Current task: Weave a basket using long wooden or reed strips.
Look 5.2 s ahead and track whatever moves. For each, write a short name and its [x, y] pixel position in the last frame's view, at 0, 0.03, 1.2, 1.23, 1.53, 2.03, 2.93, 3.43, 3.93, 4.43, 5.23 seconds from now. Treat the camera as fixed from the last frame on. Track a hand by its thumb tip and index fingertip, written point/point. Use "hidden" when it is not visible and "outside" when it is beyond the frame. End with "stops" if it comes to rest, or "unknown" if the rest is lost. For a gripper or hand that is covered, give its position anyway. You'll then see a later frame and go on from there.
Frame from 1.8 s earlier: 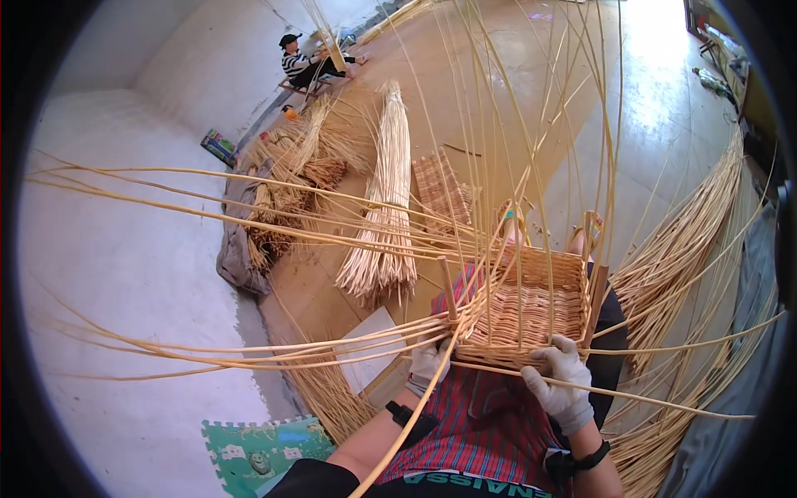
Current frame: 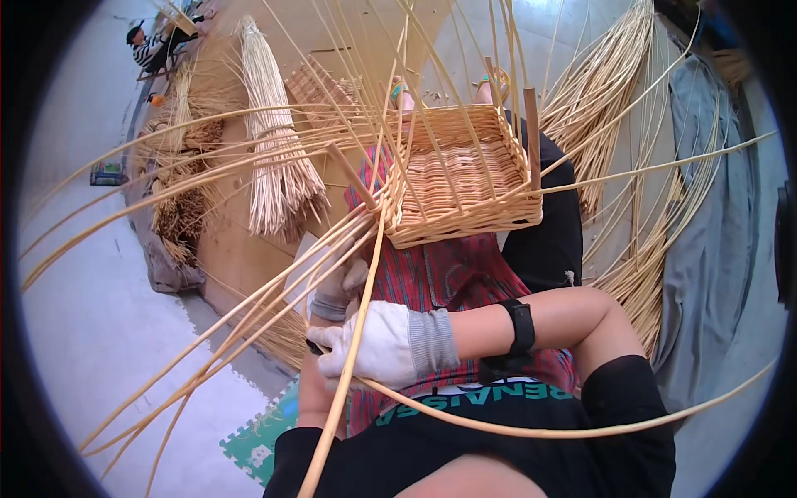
partly woven wicker basket: [458, 177] [458, 177] [439, 182] [443, 181] [443, 178] [443, 173] [449, 169] [436, 181] [448, 175] [449, 173] [458, 172]
long reed strip: [479, 426] [479, 432] [494, 358] [496, 362] [520, 348] [563, 205] [431, 120] [418, 100] [583, 210] [569, 154] [623, 194]
left hand: [362, 239]/[371, 230] [362, 236]/[371, 228] [393, 209]/[393, 196] [392, 198]/[398, 194] [380, 181]/[390, 193] [414, 235]/[379, 173] [432, 211]/[396, 196] [428, 215]/[391, 198] [409, 242]/[393, 230] [467, 203]/[464, 205] [472, 176]/[434, 149]
right hand: [353, 386]/[346, 363] [352, 385]/[342, 362] [412, 322]/[438, 328] [411, 322]/[438, 328] [437, 304]/[464, 317] [487, 203]/[500, 215] [425, 180]/[407, 155] [408, 134]/[401, 112] [561, 203]/[563, 192] [540, 165]/[539, 142] [582, 188]/[576, 179]

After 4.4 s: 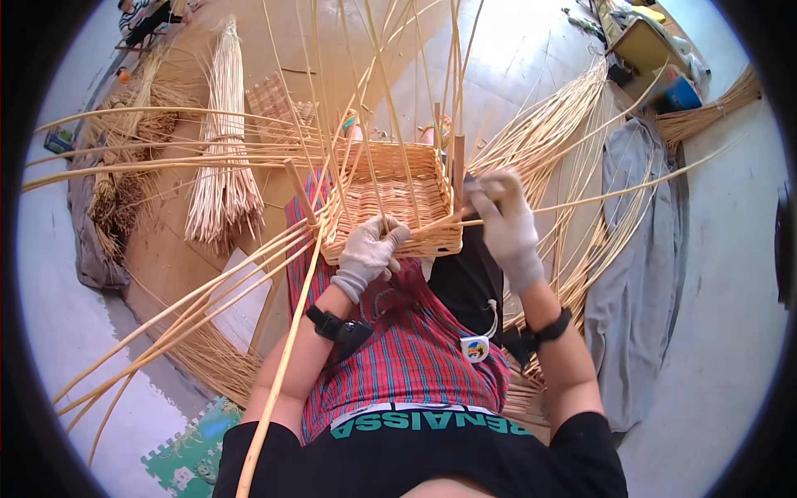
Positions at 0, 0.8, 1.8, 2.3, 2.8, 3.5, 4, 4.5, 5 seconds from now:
long reed strip: [504, 189] [534, 214] [527, 164] [521, 184] [511, 176] [510, 194] [535, 190] [569, 206] [583, 170]
long reed strip: hidden hidden hidden hidden hidden [537, 210] [524, 189] [568, 191] [556, 211]
long reed strip: hidden hidden hidden hidden hidden [542, 211] [530, 190] [574, 195] [576, 225]
left hand: [406, 227]/[401, 231] [413, 205]/[382, 177] [360, 228]/[345, 197] [349, 228]/[343, 205] [354, 234]/[344, 208] [348, 233]/[347, 208] [341, 243]/[327, 217] [368, 238]/[352, 213] [443, 315]/[438, 327]
right hand: [477, 197]/[480, 178] [514, 217]/[509, 210] [510, 233]/[515, 236] [522, 229]/[519, 234] [507, 234]/[507, 235] [512, 236]/[513, 238] [492, 233]/[496, 229] [543, 243]/[535, 246] [451, 276]/[430, 268]

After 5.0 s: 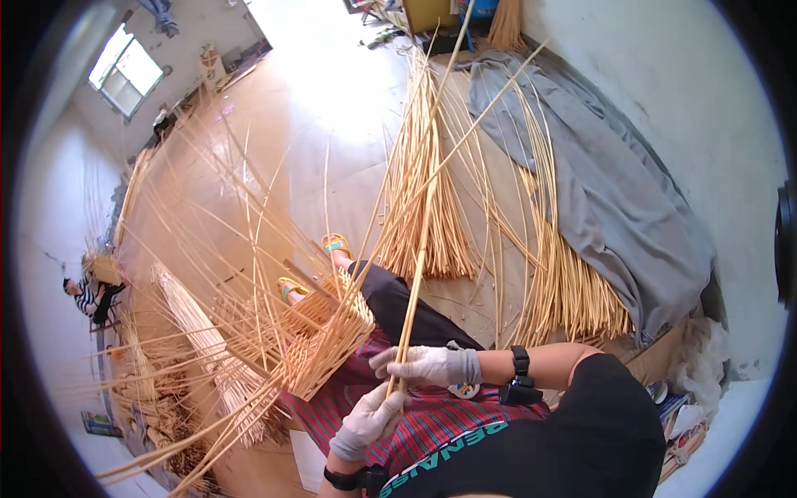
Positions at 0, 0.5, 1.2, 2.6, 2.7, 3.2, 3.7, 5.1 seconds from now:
long reed strip: [442, 164] [442, 164] [442, 164] [442, 164] [442, 164] [442, 164] [428, 189] [428, 226]
long reed strip: [423, 243] [477, 345] [405, 324] [387, 301] [403, 331] [388, 303] [407, 280] [364, 313]
long reed strip: [418, 255] [487, 323] hidden [444, 324] [426, 335] [416, 360] stops
left hand: [396, 394]/[411, 400] [331, 444]/[329, 439] [348, 423]/[344, 418] [341, 417]/[335, 413] [362, 409]/[353, 403] [325, 405]/[326, 406] [316, 386]/[304, 381] [308, 393]/[296, 390]
right hand: [387, 362]/[377, 365] [377, 424]/[368, 431] [507, 299]/[516, 293] [426, 347]/[417, 346] [390, 380]/[379, 374] [360, 357]/[359, 350] [387, 327]/[389, 321] [356, 342]/[355, 339]

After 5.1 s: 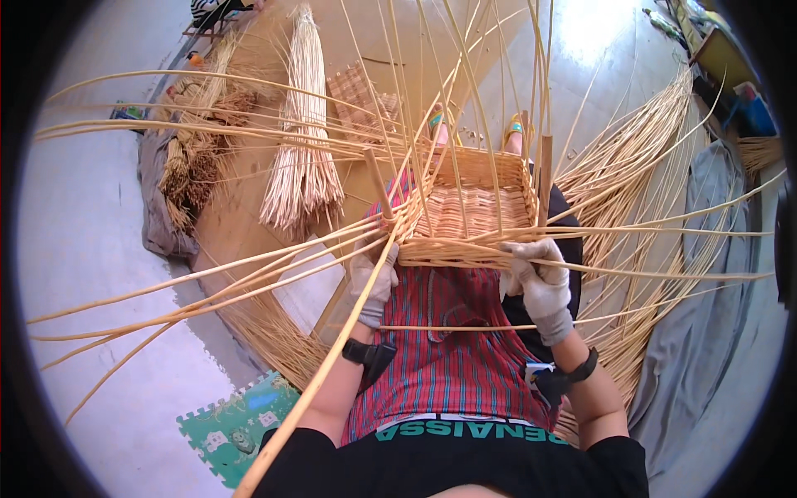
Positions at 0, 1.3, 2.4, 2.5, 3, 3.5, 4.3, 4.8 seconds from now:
long reed strip: [641, 230] [659, 237] [667, 243] [665, 239] [685, 261] stops
long reed strip: [592, 269] [512, 126] [649, 226] [654, 219] [683, 231] stops
small white tape measure: [538, 373] [538, 373] [538, 373] [538, 373] [489, 329] [534, 156] [561, 151] [578, 143]
left hand: [395, 243]/[381, 226] [453, 222]/[451, 236] [518, 215]/[509, 224] [519, 225]/[511, 220] [483, 325]/[491, 322] [370, 170]/[380, 138] [375, 149]/[384, 137] [369, 148]/[379, 133]
right hand: [515, 258]/[520, 255] [483, 159]/[478, 148] [600, 221]/[636, 186] [535, 357]/[537, 335] [469, 351]/[470, 299] [521, 151]/[535, 153] [539, 157]/[545, 134] [560, 143]/[568, 124]

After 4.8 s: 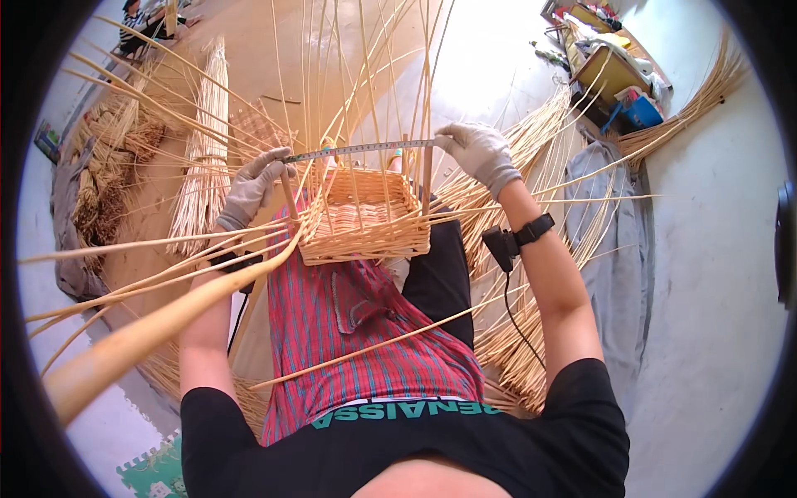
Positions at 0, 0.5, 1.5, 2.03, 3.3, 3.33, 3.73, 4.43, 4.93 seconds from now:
small white tape measure: [445, 142] [437, 216] [421, 344] stops
left hand: [276, 163]/[284, 151] [279, 243]/[278, 238] [412, 253]/[404, 188] [378, 213]/[388, 219] [324, 260]/[309, 218] [323, 254]/[309, 211] [333, 240]/[318, 202] [300, 233]/[296, 226] [285, 219]/[282, 222]
right hand: [431, 146]/[438, 133] [412, 267]/[413, 238] [485, 198]/[492, 195] [410, 159]/[430, 132] [391, 251]/[409, 198] [389, 251]/[409, 197] [388, 239]/[413, 191] [352, 242]/[346, 231] [332, 237]/[331, 232]

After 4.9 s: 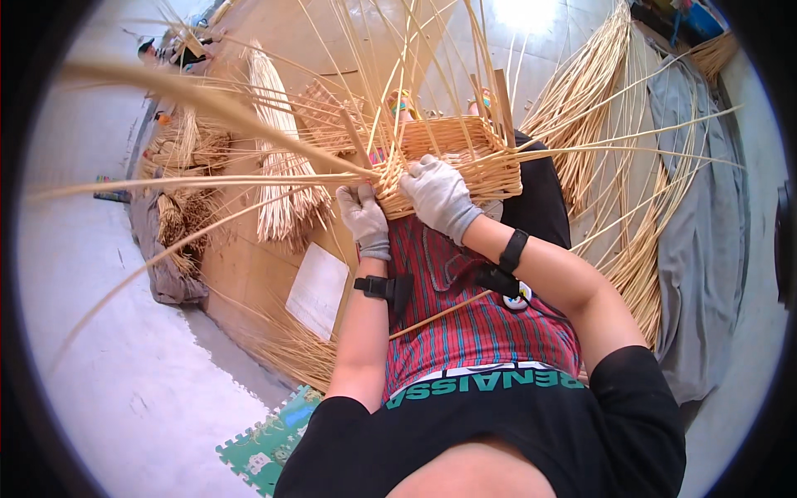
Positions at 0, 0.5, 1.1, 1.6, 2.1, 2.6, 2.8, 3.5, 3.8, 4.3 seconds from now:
long reed strip: [486, 293] [486, 293] [486, 293] [524, 231] [527, 160] [516, 243] [471, 267] [400, 246] [447, 278] [393, 323]
left hand: [362, 183]/[361, 186] [379, 202]/[372, 192] [372, 193]/[365, 189] [379, 216]/[372, 204] [351, 242]/[354, 228] [335, 233]/[353, 224] [337, 230]/[363, 226] [359, 231]/[374, 215] [384, 228]/[400, 245] [388, 206]/[387, 200]
right hand: [412, 192]/[411, 187] [404, 191]/[409, 183] [397, 194]/[400, 185] [471, 289]/[467, 280] [475, 194]/[448, 198] [351, 328]/[351, 323] [325, 320]/[331, 310] [337, 323]/[342, 312] [397, 325]/[404, 316] [384, 338]/[384, 324]

